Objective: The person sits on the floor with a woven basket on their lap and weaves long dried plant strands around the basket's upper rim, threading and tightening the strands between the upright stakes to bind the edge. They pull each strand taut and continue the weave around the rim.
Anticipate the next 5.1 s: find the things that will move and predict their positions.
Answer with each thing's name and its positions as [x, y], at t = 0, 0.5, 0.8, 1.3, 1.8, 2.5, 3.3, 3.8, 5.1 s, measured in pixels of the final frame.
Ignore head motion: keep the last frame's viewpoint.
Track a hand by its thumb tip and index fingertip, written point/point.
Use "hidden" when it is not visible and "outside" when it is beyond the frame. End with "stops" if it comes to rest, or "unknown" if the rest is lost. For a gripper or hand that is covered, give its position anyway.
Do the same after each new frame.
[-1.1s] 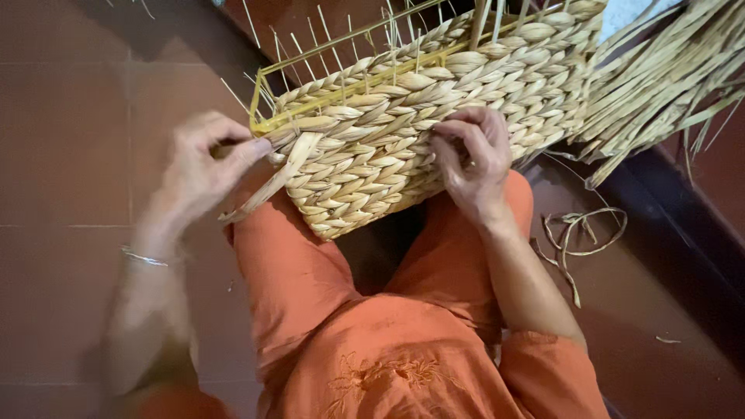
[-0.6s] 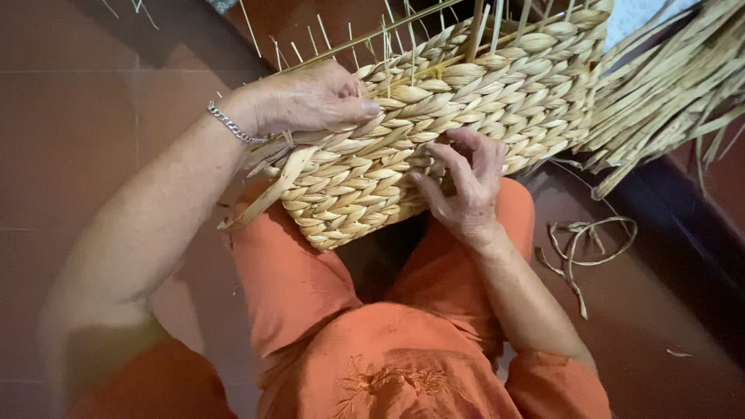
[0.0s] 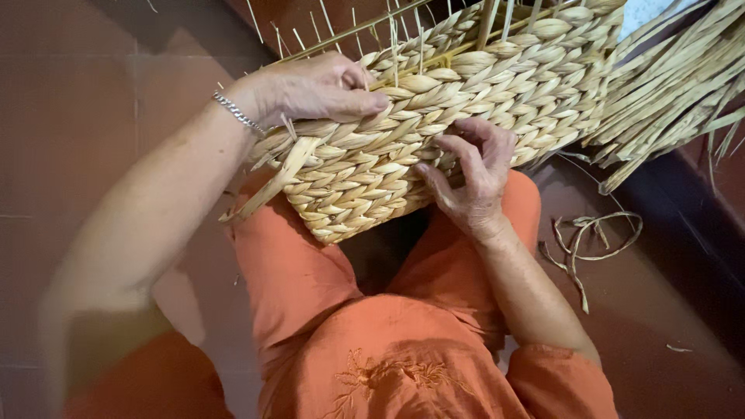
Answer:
rectangular woven basket: [436, 122] [432, 120] [438, 127] [446, 113] [438, 105] [417, 94] [424, 133] [429, 130] [399, 87]
pale dried plant strand: [274, 186] [274, 186] [274, 186] [274, 186] [274, 186] [289, 173] [240, 210] [239, 214] [315, 254]
tan dried plant strand: [258, 154] [258, 154] [258, 154] [258, 154] [258, 154] [254, 145] [210, 184] [210, 197] [210, 197]
left hand: [385, 105]/[373, 118] [390, 105]/[392, 102] [395, 112]/[390, 115] [405, 63]/[397, 72] [387, 43]/[378, 37] [276, 155]/[261, 149] [201, 189]/[192, 187] [230, 246]/[213, 233] [291, 175]/[281, 147]
right hand: [421, 164]/[442, 138] [422, 166]/[434, 142] [416, 172]/[430, 148] [427, 132]/[422, 101] [407, 111]/[410, 83] [298, 118]/[295, 103] [266, 136]/[270, 130] [294, 127]/[286, 99] [302, 161]/[301, 152]

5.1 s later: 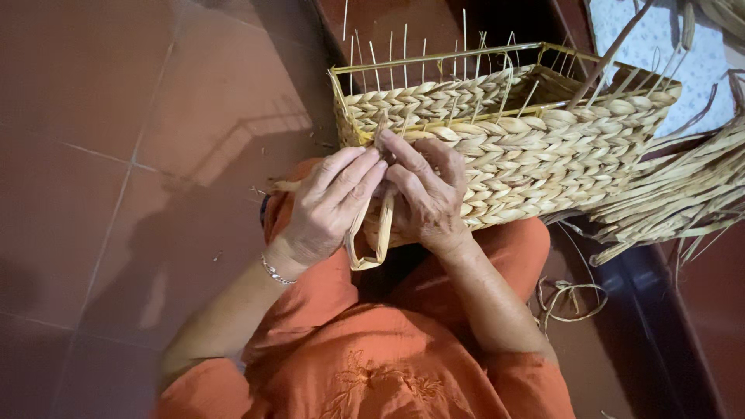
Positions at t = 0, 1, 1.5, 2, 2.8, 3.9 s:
pale dried plant strand: [367, 262] [403, 194] [352, 116] [329, 103] [383, 124] [385, 137]
left hand: [373, 186]/[380, 161] [358, 99]/[359, 97] unknown
right hand: [383, 177]/[393, 169] [413, 175]/[418, 165] [390, 158]/[411, 154] [418, 146]/[418, 130] [406, 145]/[418, 115] [409, 146]/[419, 120]

